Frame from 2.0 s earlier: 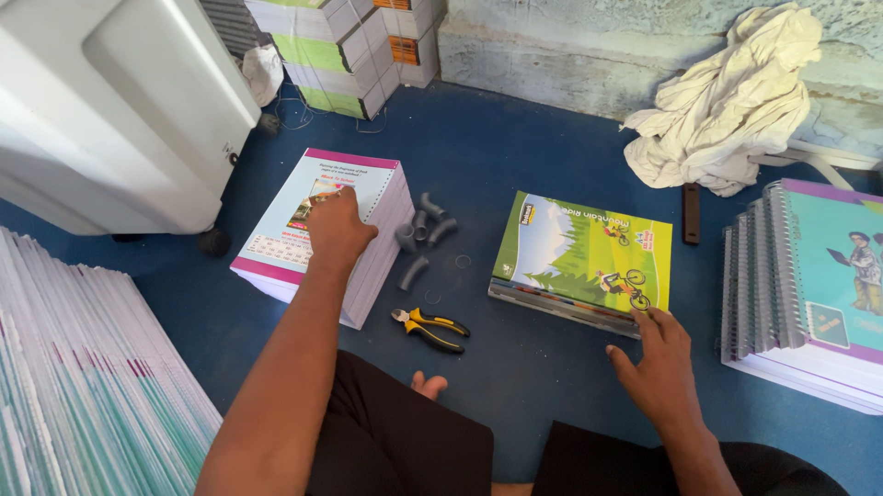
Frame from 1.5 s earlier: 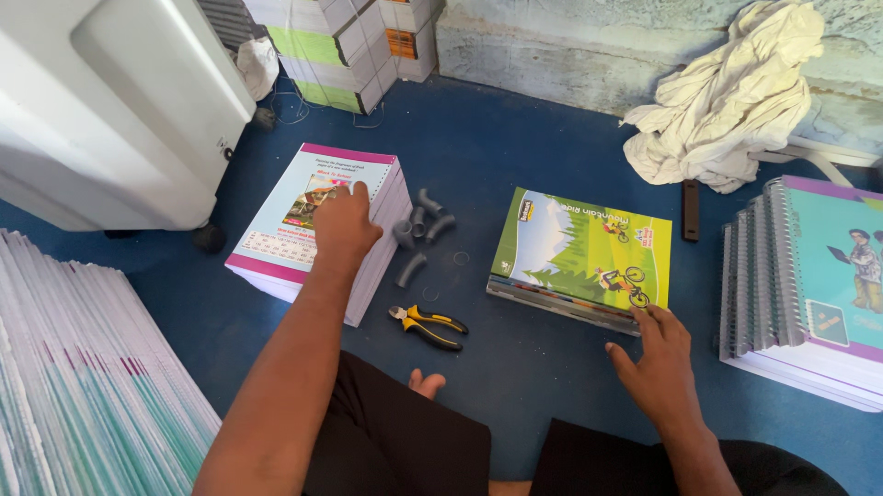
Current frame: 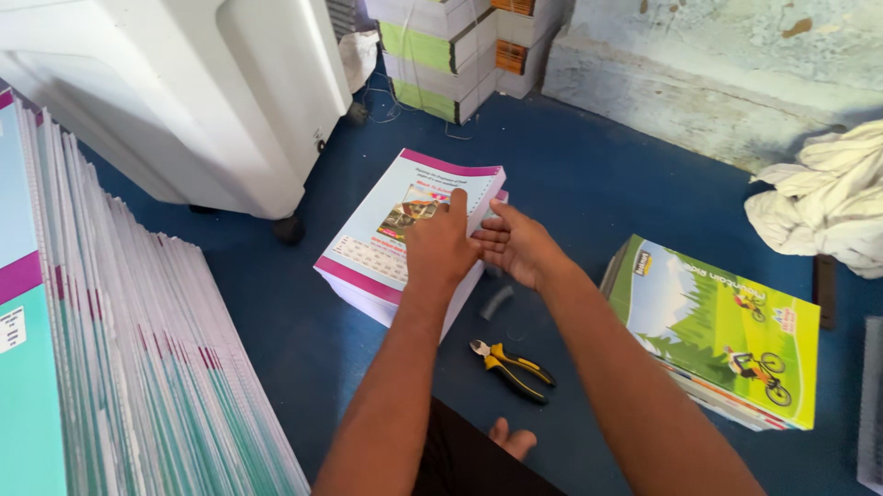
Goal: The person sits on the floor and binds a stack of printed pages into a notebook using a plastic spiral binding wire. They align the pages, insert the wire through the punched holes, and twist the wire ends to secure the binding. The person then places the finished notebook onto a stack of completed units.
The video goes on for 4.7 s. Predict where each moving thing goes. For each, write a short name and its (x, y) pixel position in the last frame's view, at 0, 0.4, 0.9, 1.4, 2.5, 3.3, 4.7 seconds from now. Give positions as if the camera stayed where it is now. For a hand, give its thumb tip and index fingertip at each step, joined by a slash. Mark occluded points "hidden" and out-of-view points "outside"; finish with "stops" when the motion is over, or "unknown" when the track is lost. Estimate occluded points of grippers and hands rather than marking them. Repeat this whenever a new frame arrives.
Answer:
purple-edged punched page set with house cover: (413, 225) (417, 225) (454, 224) (623, 212) (694, 313) (662, 371) (779, 314)
left hand: (472, 238)/(460, 204) (477, 244)/(451, 180) (448, 231)/(444, 210) (589, 280)/(588, 266) (617, 244)/(657, 276) (589, 330)/(588, 317) (663, 294)/(672, 253)
right hand: (495, 200)/(478, 224) (464, 218)/(459, 228) (496, 213)/(493, 222) (673, 195)/(667, 197) (791, 357)/(759, 306) (644, 459)/(658, 409) (816, 373)/(833, 349)

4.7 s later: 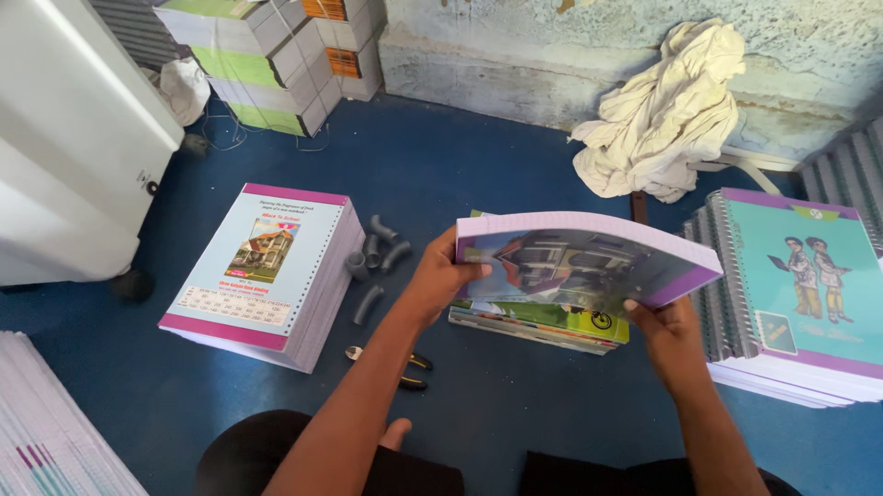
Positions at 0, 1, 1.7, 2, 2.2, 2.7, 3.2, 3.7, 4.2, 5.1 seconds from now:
purple-edged punched page set with house cover: (582, 265) (581, 267) (587, 270) (575, 267) (574, 267) (569, 271) (561, 290) (561, 290) (556, 292) (553, 293)
left hand: (488, 271)/(489, 232) (492, 283)/(476, 233) (486, 276)/(477, 256) (482, 278)/(470, 249) (480, 279)/(471, 253) (488, 266)/(478, 244) (492, 282)/(479, 265) (493, 285)/(475, 273) (493, 283)/(471, 273) (407, 285)/(394, 282)
right hand: (629, 306)/(638, 281) (635, 308)/(648, 268) (632, 300)/(649, 273) (619, 306)/(636, 279) (620, 306)/(633, 282) (629, 295)/(635, 274) (617, 302)/(625, 289) (615, 304)/(623, 298) (614, 304)/(630, 296) (680, 321)/(658, 322)

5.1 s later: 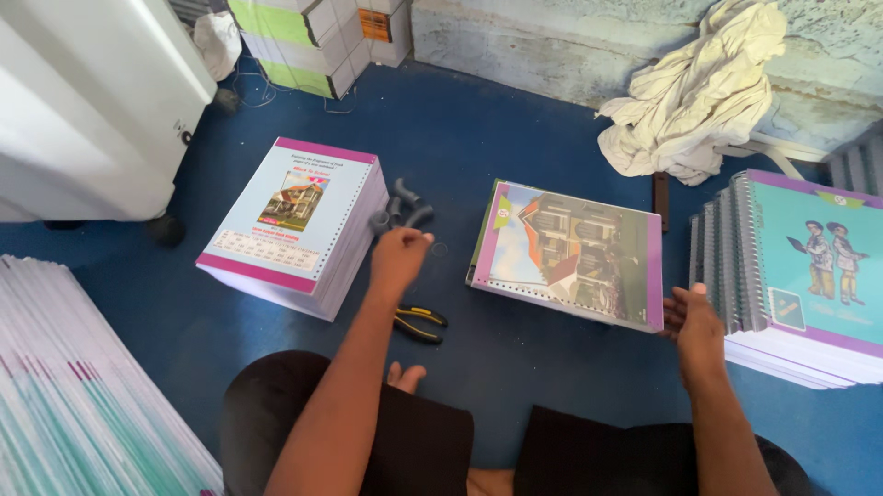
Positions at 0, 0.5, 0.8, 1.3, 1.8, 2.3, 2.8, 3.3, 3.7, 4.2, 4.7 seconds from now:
gray plastic spiral binding coil: hidden hidden (392, 262) (428, 227) (485, 281) (539, 303) (544, 294) (519, 287) (503, 244) (511, 229) (538, 279)
left hand: (430, 238)/(416, 236) (400, 256)/(382, 242) (407, 262)/(390, 249) (447, 239)/(432, 215) (517, 292)/(494, 267) (561, 323)/(544, 288) (538, 300)/(537, 288) (508, 290)/(524, 289) (433, 231)/(438, 243) (367, 212)/(374, 216) (518, 274)/(525, 279)
right hand: (696, 288)/(674, 291) (710, 296)/(668, 302) (711, 296)/(665, 302) (719, 295)/(677, 299) (680, 297)/(660, 299) (568, 308)/(557, 306) (628, 301)/(619, 311) (642, 282)/(647, 304) (721, 257)/(716, 269) (798, 273)/(795, 285) (655, 256)/(666, 276)

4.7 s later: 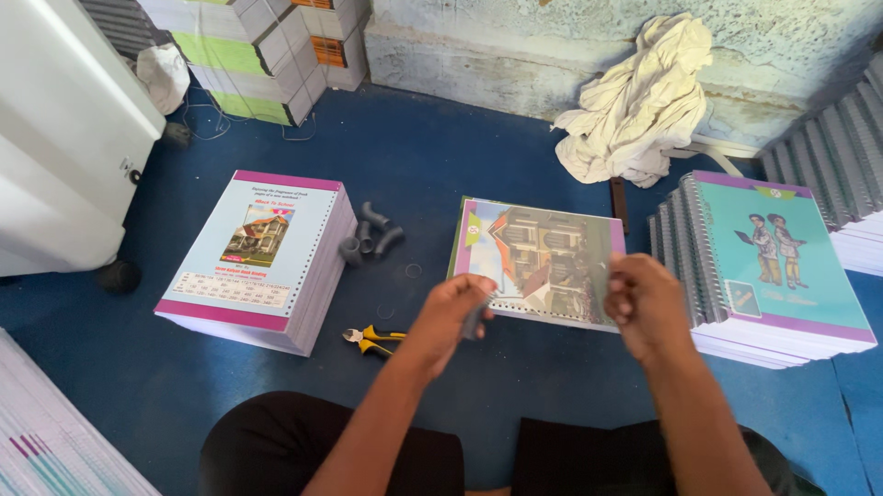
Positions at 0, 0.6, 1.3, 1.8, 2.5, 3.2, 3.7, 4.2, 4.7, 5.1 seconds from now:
gray plastic spiral binding coil: (510, 295) (504, 307) (508, 307) (533, 292) (491, 240) (481, 252) (511, 234) (534, 271) (515, 284) (514, 283)
left hand: (490, 290)/(497, 294) (510, 302)/(511, 298) (520, 315)/(512, 298) (486, 292)/(478, 297) (305, 237)/(309, 238) (218, 262)/(215, 254) (389, 233)/(393, 238) (496, 283)/(500, 278) (500, 286)/(506, 279) (506, 290)/(512, 280)
right hand: (614, 260)/(626, 278) (537, 304)/(531, 296) (538, 294)/(534, 289) (625, 250)/(619, 258) (692, 253)/(688, 260) (734, 260)/(732, 265) (645, 239)/(639, 243) (576, 251)/(580, 239) (524, 284)/(521, 275) (523, 284)/(519, 267)

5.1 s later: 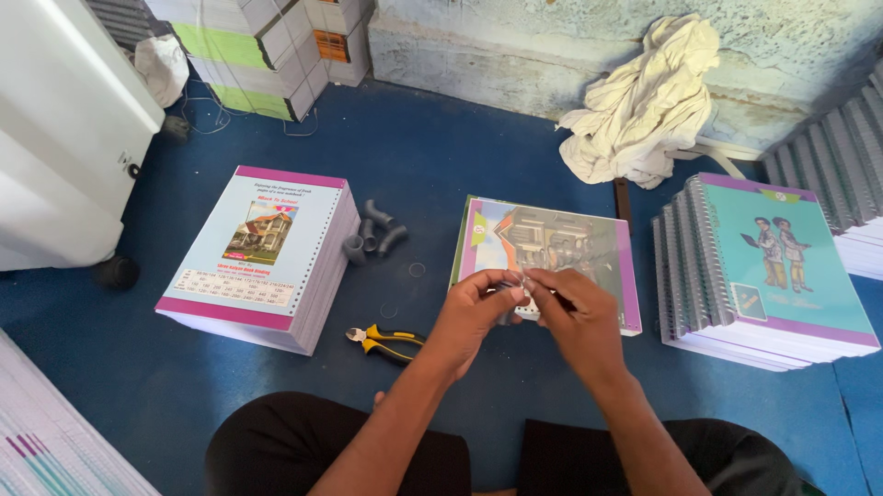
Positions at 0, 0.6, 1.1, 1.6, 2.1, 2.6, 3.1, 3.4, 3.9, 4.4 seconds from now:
gray plastic spiral binding coil: (524, 285) (533, 279) (556, 269) (539, 239) (499, 233) (486, 247) (518, 224) (543, 269) stops
left hand: (517, 292)/(522, 282) (528, 302)/(512, 280) (480, 274)/(486, 275) (408, 254)/(414, 251) (259, 229)/(260, 234) (197, 262)/(202, 256) (370, 221)/(375, 226) (499, 283)/(503, 289) (513, 300)/(513, 292) (520, 309)/(520, 295)
right hand: (534, 286)/(530, 269) (553, 279)/(549, 277) (640, 238)/(632, 248) (656, 239)/(648, 245) (735, 245)/(731, 248) (779, 254)/(774, 259) (665, 232)/(656, 239) (581, 246)/(575, 252) (551, 286)/(549, 277) (526, 298)/(523, 282)

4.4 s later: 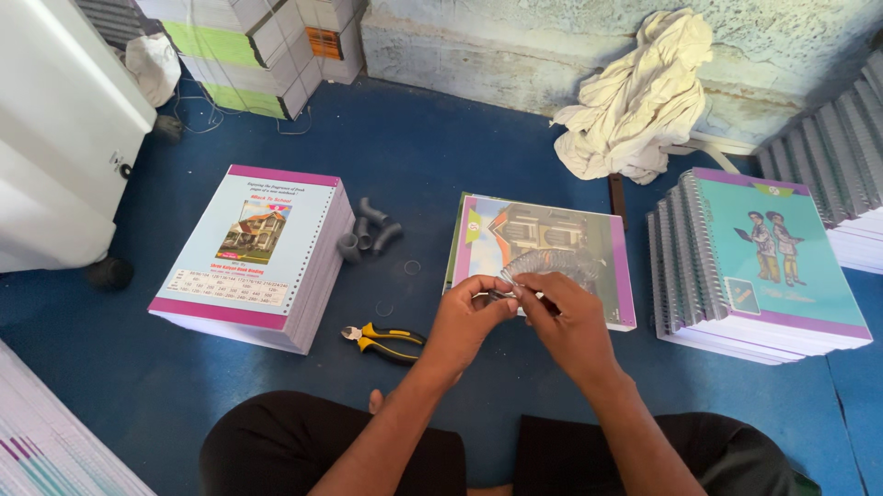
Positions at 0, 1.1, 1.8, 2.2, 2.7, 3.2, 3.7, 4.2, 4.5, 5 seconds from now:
gray plastic spiral binding coil: (541, 263) (552, 265) (553, 267) (544, 267) (516, 243) (483, 236) (509, 243) (527, 262) (485, 283) (482, 273)
left hand: (515, 304)/(514, 291) (519, 305)/(515, 290) (510, 300)/(512, 297) (495, 283)/(497, 289) (357, 227)/(367, 237) (222, 225)/(239, 227) (351, 228)/(357, 234) (453, 252)/(462, 288) (468, 256)/(478, 275) (481, 272)/(486, 247)
right hand: (520, 294)/(517, 277) (535, 286)/(532, 285) (538, 286)/(534, 286) (549, 275)/(544, 277) (635, 248)/(628, 261) (669, 247)/(658, 254) (615, 245)/(606, 252) (535, 275)/(531, 269) (493, 311)/(493, 300) (514, 291)/(513, 276)

